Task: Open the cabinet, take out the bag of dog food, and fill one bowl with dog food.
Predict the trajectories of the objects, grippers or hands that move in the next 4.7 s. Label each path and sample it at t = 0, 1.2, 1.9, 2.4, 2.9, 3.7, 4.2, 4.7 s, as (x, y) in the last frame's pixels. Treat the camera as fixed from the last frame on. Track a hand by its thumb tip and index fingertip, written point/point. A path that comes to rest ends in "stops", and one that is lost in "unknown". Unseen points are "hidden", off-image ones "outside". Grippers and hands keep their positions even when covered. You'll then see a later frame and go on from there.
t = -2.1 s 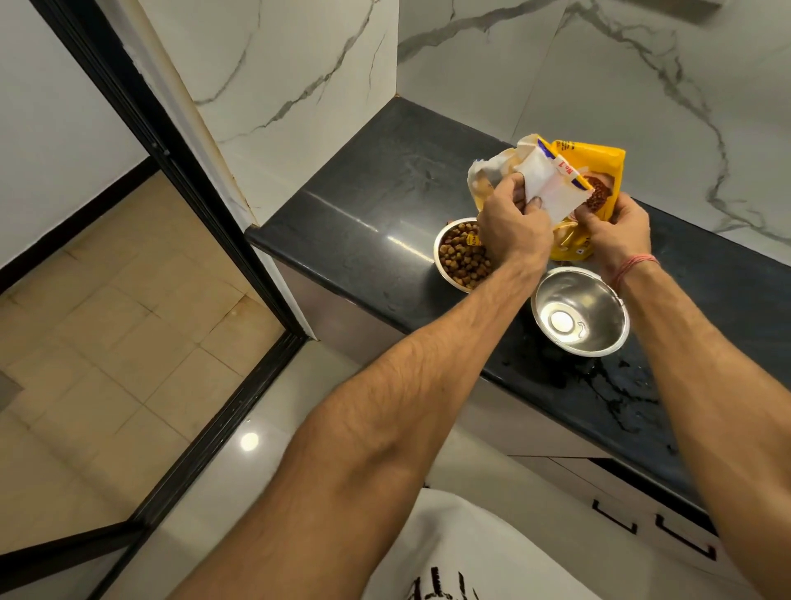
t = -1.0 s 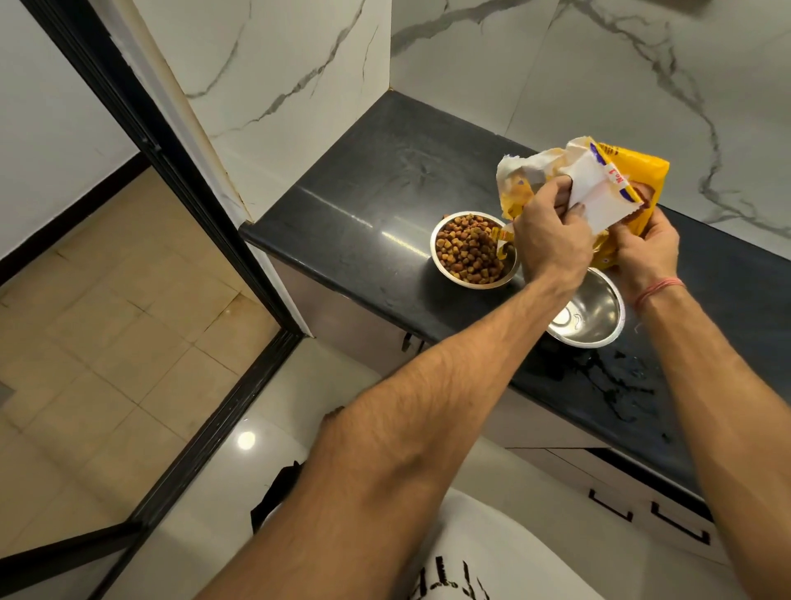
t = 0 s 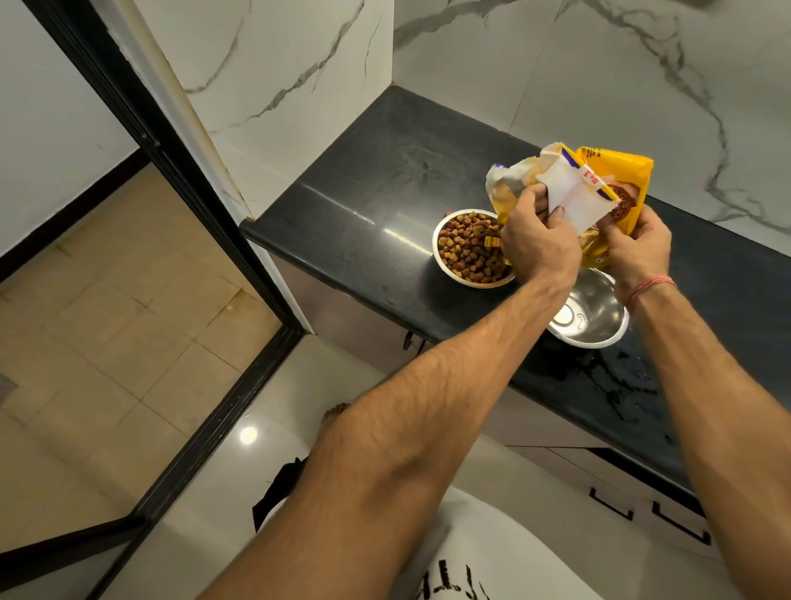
yellow Pedigree dog food bag: (576, 198) (586, 202) (554, 185) (537, 199) (499, 208) (411, 206) (388, 202) (389, 198)
right hand: (599, 212)/(605, 205) (592, 252)/(599, 235) unknown

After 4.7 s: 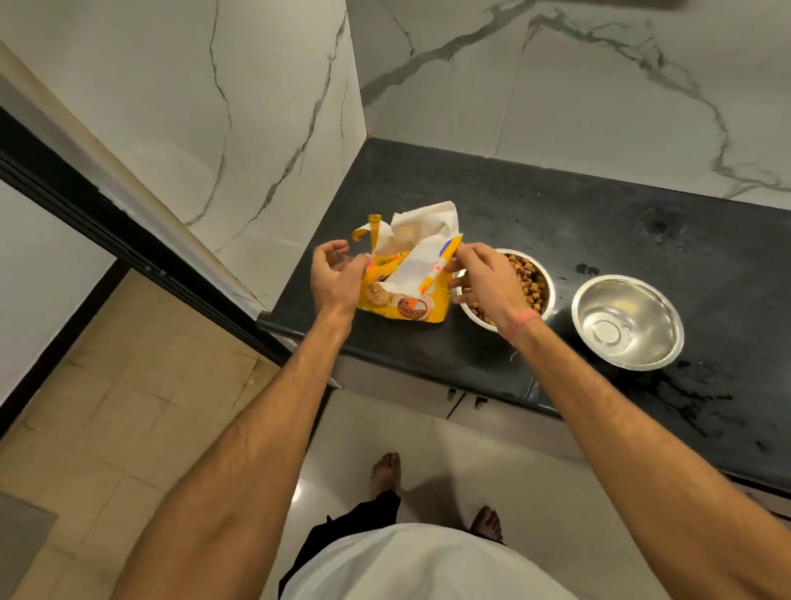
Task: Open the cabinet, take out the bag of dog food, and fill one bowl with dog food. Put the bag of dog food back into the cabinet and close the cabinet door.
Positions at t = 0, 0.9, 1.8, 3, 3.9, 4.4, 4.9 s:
yellow Pedigree dog food bag: (408, 270) (405, 283) (398, 274) (408, 259) outside hidden hidden
left hand: (367, 252)/(346, 244) (383, 285)/(385, 275) (395, 226)/(374, 213) (371, 298)/(359, 287) (384, 119)/(362, 108) outside outside
right hand: (460, 246)/(448, 261) (436, 227)/(436, 239) (420, 203)/(416, 215) (450, 292)/(452, 280) (567, 67)/(568, 40) outside unknown

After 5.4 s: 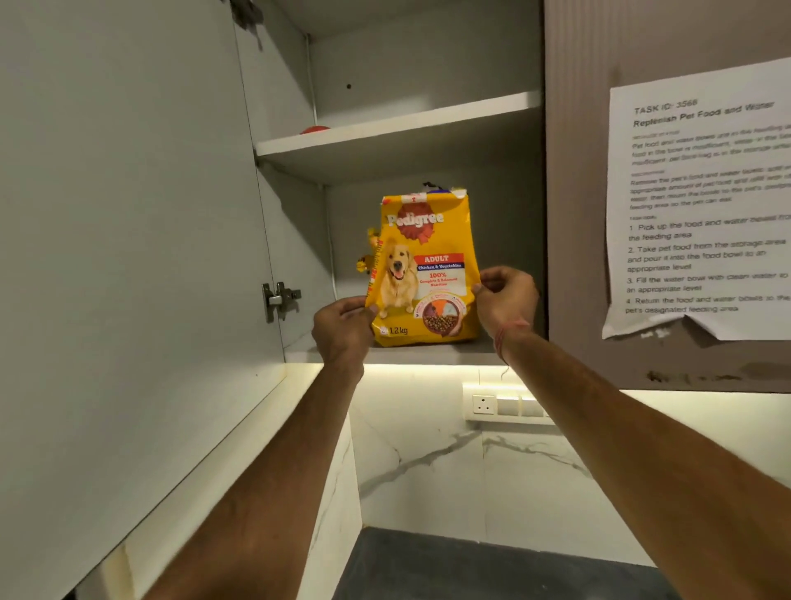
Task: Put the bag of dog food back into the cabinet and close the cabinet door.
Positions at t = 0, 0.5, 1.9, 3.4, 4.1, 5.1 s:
yellow Pedigree dog food bag: (423, 266) (424, 268) (337, 414) (337, 414) hidden hidden
brown cabinet door with WS 19 label: (130, 247) (130, 247) (130, 247) (330, 95) (376, 116) (367, 143)
brown cabinet door with instruction sheet: (674, 173) (674, 173) (674, 173) (674, 173) (674, 173) (761, 103)
left hand: (377, 308)/(369, 302) (377, 302)/(365, 298) outside (532, 489)/(444, 384) (499, 412)/(484, 349) (571, 428)/(553, 398)
right hand: (479, 281)/(481, 278) (475, 283)/(487, 277) outside/(31, 482) (448, 406)/(474, 267) (537, 364)/(522, 297) (558, 313)/(552, 257)

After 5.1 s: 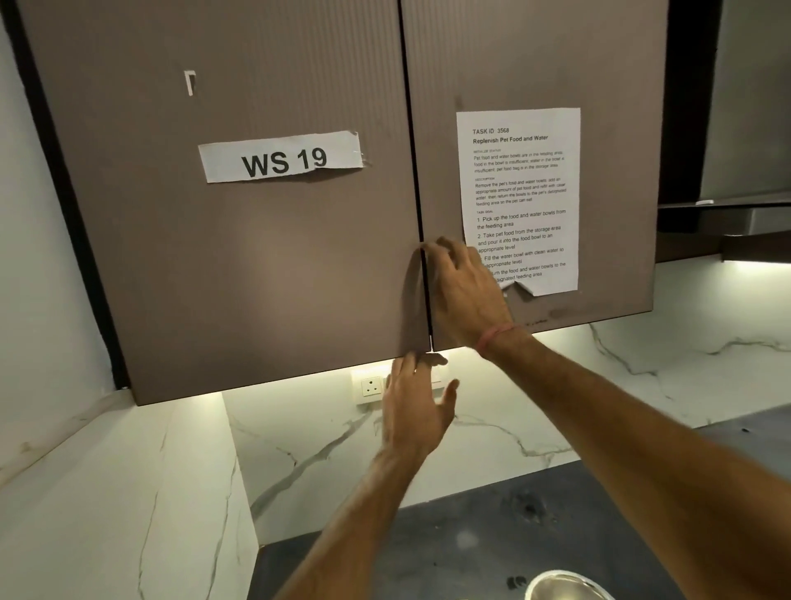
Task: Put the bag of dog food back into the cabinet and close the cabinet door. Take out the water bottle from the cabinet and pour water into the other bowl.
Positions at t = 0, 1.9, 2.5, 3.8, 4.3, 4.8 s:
brown cabinet door with instruction sheet: (541, 136) (588, 81) (669, 82) (760, 125) stops
left hand: (457, 379)/(440, 360) (669, 429)/(681, 413) outside outside/(717, 285) (538, 274)/(478, 244) (506, 280)/(492, 259)
right hand: (439, 289)/(430, 244) (676, 307)/(732, 175) outside outside (536, 253)/(565, 214) (489, 256)/(510, 249)

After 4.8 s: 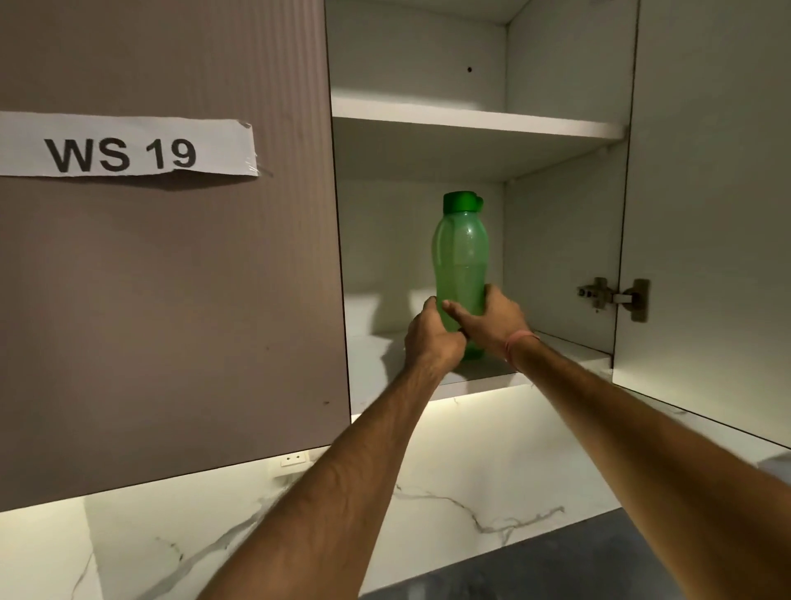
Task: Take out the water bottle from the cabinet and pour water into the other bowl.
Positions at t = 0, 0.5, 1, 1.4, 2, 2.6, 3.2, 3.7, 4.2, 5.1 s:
green plastic water bottle: (461, 282) (486, 286) (575, 344) (674, 570) outside outside outside outside outside outside
dark green bottle cap: (462, 202) (489, 192) (578, 219) (670, 438) outside outside outside outside outside outside
left hand: (463, 334)/(447, 307) (488, 346)/(474, 334) (613, 427)/(545, 395) outside/(627, 595) outside outside outside outside outside outside
right hand: (442, 305)/(469, 295) (465, 313)/(494, 305) (539, 372)/(586, 324) outside/(689, 522) outside outside outside outside outside outside

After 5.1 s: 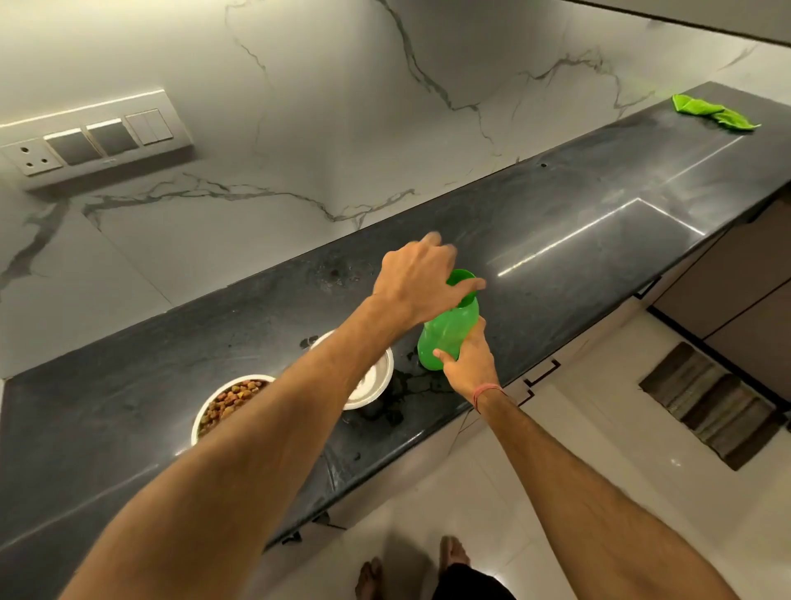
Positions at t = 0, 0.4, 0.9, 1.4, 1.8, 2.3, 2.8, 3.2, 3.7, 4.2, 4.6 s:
green plastic water bottle: (446, 330) (447, 332) (445, 319) (444, 318) (445, 318) (440, 317) (431, 349) (423, 357) (431, 349) (436, 344) (439, 342)
dark green bottle cap: (461, 283) (457, 283) (435, 255) (374, 403) (345, 448) (355, 438) (355, 438) hidden hidden hidden hidden
left hand: (483, 278)/(439, 279) (468, 303)/(441, 270) (450, 237)/(425, 276) (394, 413)/(364, 401) (366, 451)/(337, 449) (340, 416)/(320, 421) (343, 402)/(317, 399) (343, 403)/(320, 396) (343, 401)/(327, 394) stops
right hand: (437, 355)/(463, 315) (440, 358)/(464, 312) (438, 356)/(461, 310) (437, 357)/(458, 313) (435, 357)/(456, 312) (422, 338)/(449, 279) (417, 363)/(405, 302) (416, 376)/(388, 327) (419, 377)/(386, 334) (422, 369)/(383, 334) (426, 366)/(384, 334)

